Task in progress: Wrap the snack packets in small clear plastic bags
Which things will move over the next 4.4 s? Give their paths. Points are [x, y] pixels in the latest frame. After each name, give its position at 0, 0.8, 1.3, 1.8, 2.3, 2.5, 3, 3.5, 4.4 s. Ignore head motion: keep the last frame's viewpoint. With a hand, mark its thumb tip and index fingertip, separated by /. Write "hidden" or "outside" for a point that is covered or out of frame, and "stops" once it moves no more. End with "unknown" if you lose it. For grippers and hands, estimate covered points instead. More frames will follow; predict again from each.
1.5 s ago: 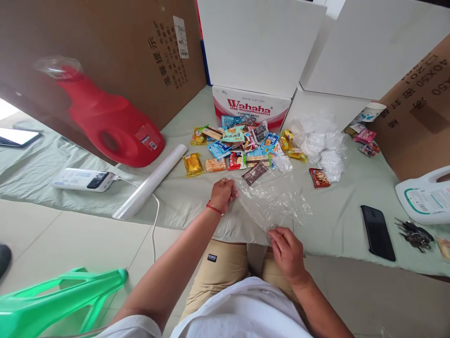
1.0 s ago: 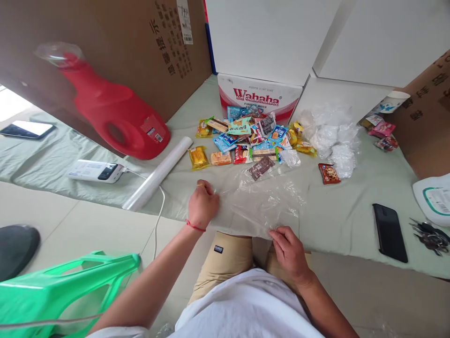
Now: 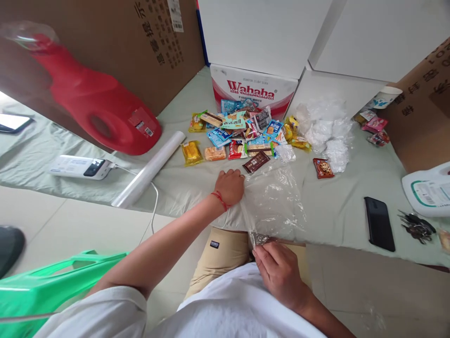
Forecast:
clear plastic wrap sheet: [271, 205] [262, 207] [265, 201] [266, 203] [269, 204] [264, 205] stops
dark brown snack bar packet: [256, 162] [256, 162] [256, 162] [256, 162] [256, 162] [256, 162] [255, 164] [287, 155] [273, 180]
left hand: [241, 186]/[241, 183] [234, 184]/[234, 185] [232, 176]/[233, 166] [227, 170]/[225, 159] [249, 179]/[252, 176] [254, 187]/[253, 175] [254, 192]/[252, 177] [249, 186]/[250, 173] [245, 184]/[248, 172]
right hand: [258, 253]/[253, 251] [254, 216]/[245, 214] [262, 211]/[248, 200] [242, 222]/[223, 213] [238, 226]/[222, 216] [240, 251]/[224, 244] [262, 164]/[252, 159] [291, 154]/[288, 145] [269, 185]/[267, 178]

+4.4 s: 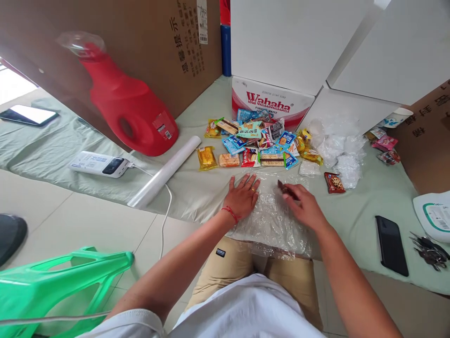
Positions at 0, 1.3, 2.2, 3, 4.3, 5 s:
clear plastic wrap sheet: [274, 216] [274, 216] [274, 216] [274, 216] [274, 216] [266, 193]
dark brown snack bar packet: [288, 192] [270, 199] stops
red-brown square snack packet: [335, 183] [331, 175] hidden [268, 201] [271, 204] [271, 204]
left hand: [257, 192]/[261, 180] [257, 191]/[261, 179] [257, 191]/[261, 180] [258, 191]/[261, 180] [254, 190]/[257, 178] [227, 188]/[238, 178]
right hand: [284, 196]/[280, 188] [312, 182]/[312, 175] unknown

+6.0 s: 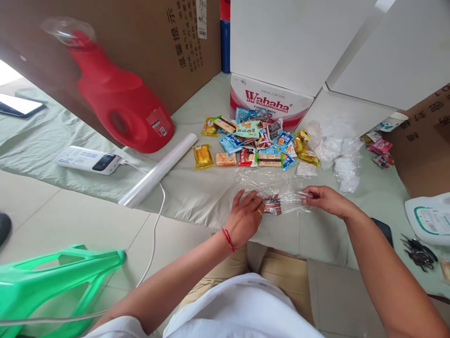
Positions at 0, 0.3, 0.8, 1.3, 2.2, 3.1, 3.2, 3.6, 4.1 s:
clear plastic wrap sheet: [273, 193] [271, 194] [267, 198] [270, 206] [274, 209] [272, 206] [268, 211] [262, 209] [276, 208]
dark brown snack bar packet: [271, 201] [271, 201] [271, 201] [265, 200] [266, 202] [272, 201] [270, 203] [262, 208] [273, 204]
red-brown square snack packet: [271, 206] [271, 206] [271, 206] [266, 203] [266, 204] [271, 203] [270, 205] [263, 210] [276, 207]
left hand: [262, 212]/[267, 207] [261, 211]/[261, 210] [258, 216]/[261, 211] [248, 220]/[254, 219] [256, 202]/[257, 205] [264, 211]/[266, 209] [261, 212]/[264, 212] [257, 211]/[255, 201] [282, 240]/[288, 228]
right hand: [304, 202]/[302, 200] [285, 178]/[283, 176] [269, 175]/[266, 177] [269, 221]/[252, 208] [259, 223]/[254, 213] [272, 197]/[276, 201] [264, 195]/[265, 199] [266, 202]/[261, 202] [294, 216]/[278, 211]

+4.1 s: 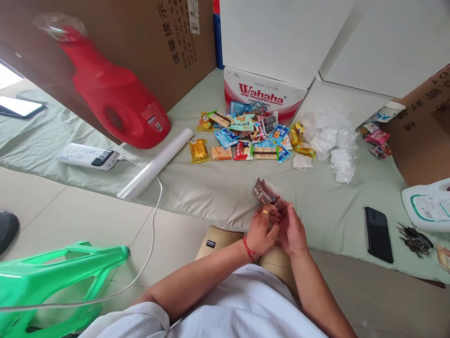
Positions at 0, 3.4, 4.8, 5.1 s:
clear plastic wrap sheet: [268, 195] [373, 136] stops
dark brown snack bar packet: [266, 193] [373, 136] stops
second clear plastic wrap sheet: [302, 161] [302, 161] [300, 175] [300, 176]
left hand: [276, 227]/[281, 216] [296, 186]/[298, 181] [301, 175]/[296, 174] [296, 168]/[291, 173]
right hand: [287, 204]/[272, 200] [360, 162]/[358, 162] [303, 176]/[303, 177] [308, 176]/[308, 176]

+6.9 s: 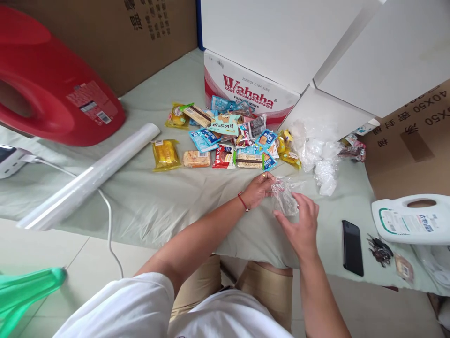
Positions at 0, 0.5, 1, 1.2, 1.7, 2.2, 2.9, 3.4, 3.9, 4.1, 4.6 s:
second clear plastic wrap sheet: [284, 196] [284, 202] [278, 236] [276, 250] [261, 234] [260, 226] [261, 225] [263, 234] [253, 234] [247, 238] [239, 228]
left hand: [278, 178]/[272, 182] [283, 195]/[278, 192] [264, 204]/[262, 205] [267, 223]/[258, 223] [247, 206]/[238, 218] [242, 197]/[236, 213] [242, 198]/[237, 212] [238, 196]/[233, 209] [215, 202]/[214, 212] [199, 221]/[198, 225] [184, 245]/[174, 235]
right hand: [281, 209]/[289, 196] [292, 202]/[293, 201] [313, 238]/[311, 235] [319, 235]/[317, 233] [291, 219]/[292, 209] [295, 223]/[290, 221] [295, 223]/[288, 220] [314, 264]/[304, 262] [305, 243]/[296, 243] [306, 230]/[295, 232] [222, 212]/[228, 195]

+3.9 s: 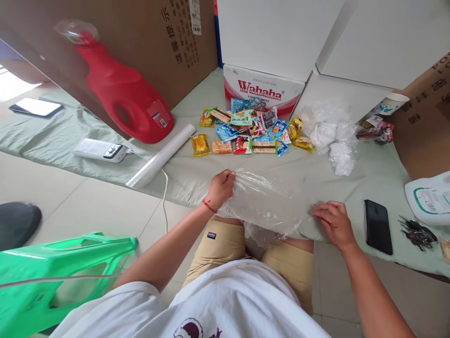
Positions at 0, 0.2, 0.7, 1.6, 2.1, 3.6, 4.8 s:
second clear plastic wrap sheet: [269, 204] [263, 207] [257, 202] [265, 199] stops
green-edged cracker packet: [264, 146] [264, 146] [264, 146] [264, 146] [264, 146] [284, 178] [265, 191]
left hand: [236, 173]/[235, 181] [224, 188]/[224, 192] [215, 201]/[208, 194] [249, 172]/[248, 160] stops
right hand: [319, 214]/[310, 214] [319, 202]/[309, 205] [242, 185]/[246, 174] [287, 191]/[286, 175] [278, 156]/[274, 150] [289, 171]/[285, 172] [258, 179]/[258, 186]

